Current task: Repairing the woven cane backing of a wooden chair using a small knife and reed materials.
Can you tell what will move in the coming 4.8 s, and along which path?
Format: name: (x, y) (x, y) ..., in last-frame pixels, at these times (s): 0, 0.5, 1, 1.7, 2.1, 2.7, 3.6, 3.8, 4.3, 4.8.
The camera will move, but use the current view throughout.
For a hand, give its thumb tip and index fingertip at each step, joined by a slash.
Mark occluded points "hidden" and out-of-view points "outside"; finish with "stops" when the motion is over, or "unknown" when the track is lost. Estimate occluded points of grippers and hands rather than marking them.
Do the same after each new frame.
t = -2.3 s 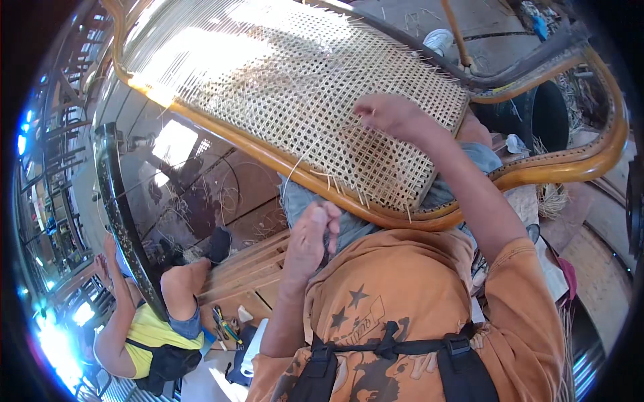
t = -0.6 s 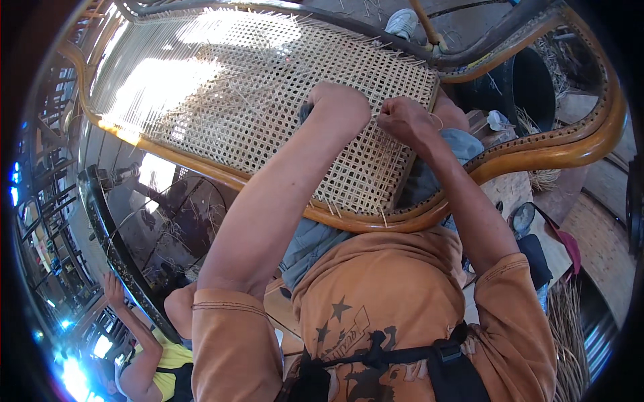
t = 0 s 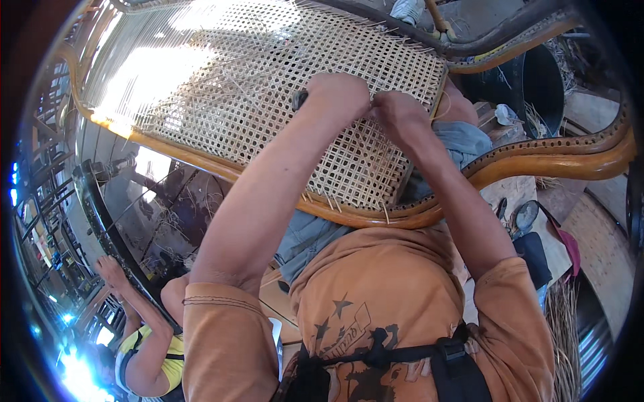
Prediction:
small knife with dark wrapped handle: (300, 99) (274, 110) (291, 100) (267, 92) (244, 118) (319, 115) (353, 88) (355, 89) (239, 125) (201, 171)
thin cane strand: (372, 105) (364, 105) (369, 107) (352, 106) (356, 105) (369, 96) (384, 104) (385, 103) (315, 122) (233, 170)
left hand: (364, 105)/(345, 101) (336, 108)/(323, 110) (340, 111)/(336, 111) (328, 97)/(320, 95) (321, 106)/(294, 116) (347, 110)/(339, 95) (345, 109)/(339, 105) (346, 110)/(341, 106) (237, 138)/(231, 147) (213, 180)/(202, 186)
right hand: (378, 109)/(380, 108) (370, 104)/(379, 107) (372, 112)/(378, 115) (375, 111)/(368, 103) (385, 103)/(383, 93) (388, 108)/(393, 102) (405, 102)/(410, 106) (411, 98)/(416, 105) (377, 100)/(382, 95) (341, 107)/(342, 102)

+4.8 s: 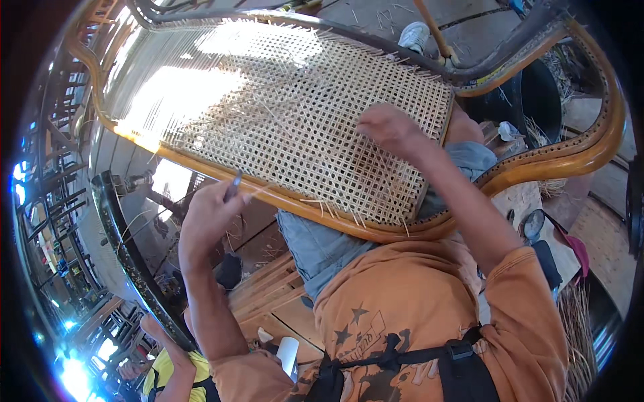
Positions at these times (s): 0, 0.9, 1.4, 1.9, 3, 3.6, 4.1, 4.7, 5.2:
small knife with dark wrapped handle: (232, 188) (393, 129) (344, 140) (309, 133) (301, 143) (292, 139) (273, 149) (294, 133) (286, 141)
thin cane strand: (264, 188) (337, 149) (371, 134) (381, 139) (383, 172) (362, 139) (340, 141) (367, 139) (357, 141)
left hand: (245, 197)/(232, 203) (385, 131)/(376, 140) (334, 144)/(332, 147) (354, 134)/(348, 135) (334, 140)/(315, 148) (348, 143)/(341, 143) (298, 145)/(289, 147) (333, 139)/(331, 140) (336, 142)/(331, 143)
right hand: (359, 132)/(361, 128) (390, 83)/(386, 84) (382, 130)/(389, 135) (392, 140)/(395, 139) (359, 136)/(363, 141) (371, 140)/(377, 143) (371, 137)/(371, 134) (366, 150)/(369, 150) (362, 142)/(363, 141)

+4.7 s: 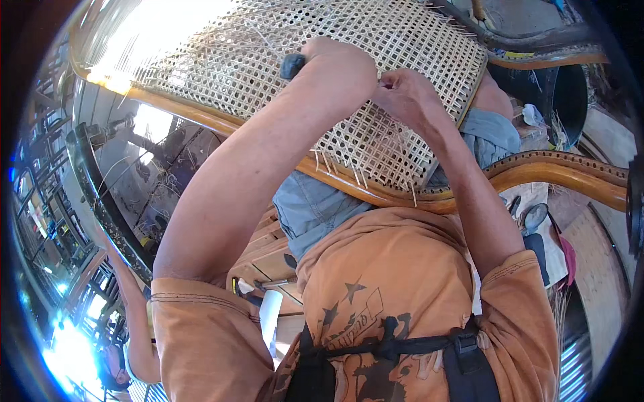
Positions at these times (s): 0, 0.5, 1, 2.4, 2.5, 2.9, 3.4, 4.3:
small knife with dark wrapped handle: (293, 66) (283, 75) (277, 68) (236, 106) (239, 112) (212, 166) (332, 81) (288, 64)
thin cane strand: (382, 84) (370, 84) (366, 90) (318, 96) (319, 98) (251, 152) (356, 94) (374, 94)
left hand: (343, 79)/(339, 80) (345, 82)/(339, 82) (346, 82)/(335, 78) (242, 115)/(228, 131) (243, 120)/(229, 136) (229, 166)/(213, 176) (337, 93)/(315, 99) (335, 82)/(332, 84)
right hand: (380, 97)/(382, 98) (377, 87)/(377, 86) (371, 92)/(372, 90) (394, 81)/(400, 78) (396, 80)/(401, 77) (249, 122)/(257, 116) (369, 96)/(372, 96) (382, 98)/(384, 103)

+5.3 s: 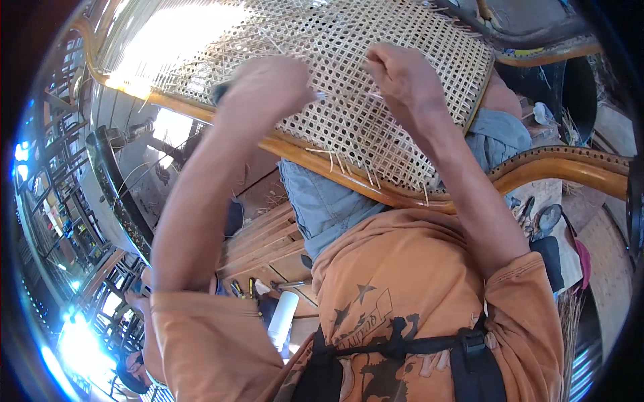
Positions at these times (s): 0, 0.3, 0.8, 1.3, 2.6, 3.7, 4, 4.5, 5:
small knife with dark wrapped handle: (267, 94) (252, 101) (299, 72) (274, 89) (280, 72) (305, 88) (313, 89) (294, 82) (330, 97)
thin cane strand: (364, 95) (351, 95) (377, 99) (358, 93) (368, 99) (348, 114) (363, 98) (347, 99) (375, 97)
left hand: (320, 97)/(282, 107) (329, 94)/(308, 103) (346, 97)/(340, 97) (335, 97)/(324, 99) (324, 95)/(323, 94) (314, 97)/(295, 105) (315, 102)/(301, 102) (307, 94)/(291, 99) (319, 104)/(313, 101)
right hand: (370, 74)/(377, 78) (358, 93)/(362, 99) (368, 101)/(367, 98) (364, 101)/(368, 99) (360, 104)/(363, 105) (369, 112)/(380, 106) (390, 102)/(396, 107) (386, 101)/(405, 102) (402, 106)/(406, 105)

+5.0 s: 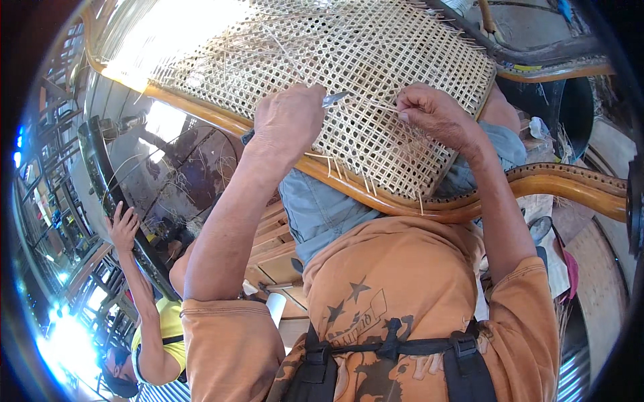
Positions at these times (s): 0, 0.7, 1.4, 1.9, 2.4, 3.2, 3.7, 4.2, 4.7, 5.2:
small knife with dark wrapped handle: (330, 100) (324, 92) (309, 96) (326, 94) (277, 122) (212, 167) (303, 107) (245, 105) (247, 106) (218, 117)
thin cane strand: (375, 104) (358, 103) (348, 106) (359, 104) (330, 112) (239, 150) (332, 111) (342, 111) (335, 109) (326, 108)
left hand: (318, 107)/(312, 104) (328, 106)/(312, 106) (318, 113)/(309, 113) (332, 108)/(313, 105) (281, 127)/(267, 134) (230, 156)/(218, 160) (304, 114)/(285, 125) (300, 110)/(297, 112) (322, 106)/(306, 107) (290, 107)/(273, 114)
right hand: (402, 114)/(406, 113) (379, 103)/(390, 111) (378, 106)/(399, 111) (389, 100)/(398, 109) (373, 105)/(381, 96) (254, 148)/(253, 144) (348, 115)/(352, 114) (353, 111)/(359, 116) (348, 107)/(352, 113) (334, 111)/(340, 119)

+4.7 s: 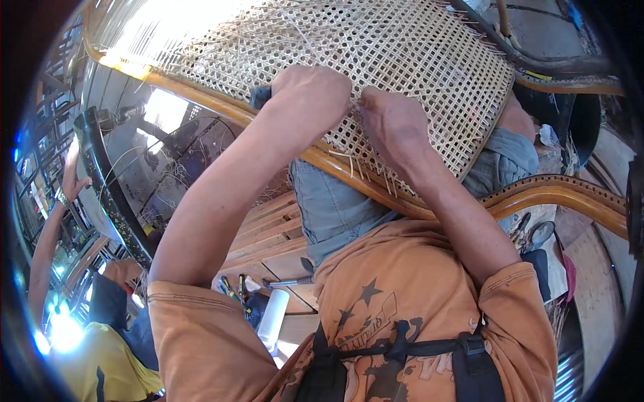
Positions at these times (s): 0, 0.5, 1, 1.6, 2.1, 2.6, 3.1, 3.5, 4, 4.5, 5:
small knife with dark wrapped handle: (262, 96) (231, 108) (270, 89) (217, 106) (223, 109) (248, 93) (241, 119) (279, 99) (282, 102) (214, 145) (292, 94)
thin cane strand: (355, 105) (347, 104) (360, 114) (332, 105) (331, 110) (341, 111) (321, 104) (332, 103) (330, 108) (279, 124) (313, 102)
left hand: (343, 102)/(325, 101) (312, 101)/(292, 107) (320, 113)/(326, 106) (307, 101)/(288, 103) (302, 107)/(285, 107) (310, 107)/(305, 104) (284, 104)/(259, 114) (302, 99)/(286, 106) (293, 104)/(280, 114) (235, 132)/(240, 141) (283, 104)/(272, 111)
right hand: (370, 104)/(372, 110) (356, 107)/(361, 116) (363, 117)/(366, 121) (352, 106)/(356, 102) (338, 111)/(347, 120) (347, 112)/(352, 113) (343, 105)/(355, 101) (358, 115)/(365, 110) (372, 105)/(377, 108) (362, 79)/(363, 82) (330, 107)/(338, 110)

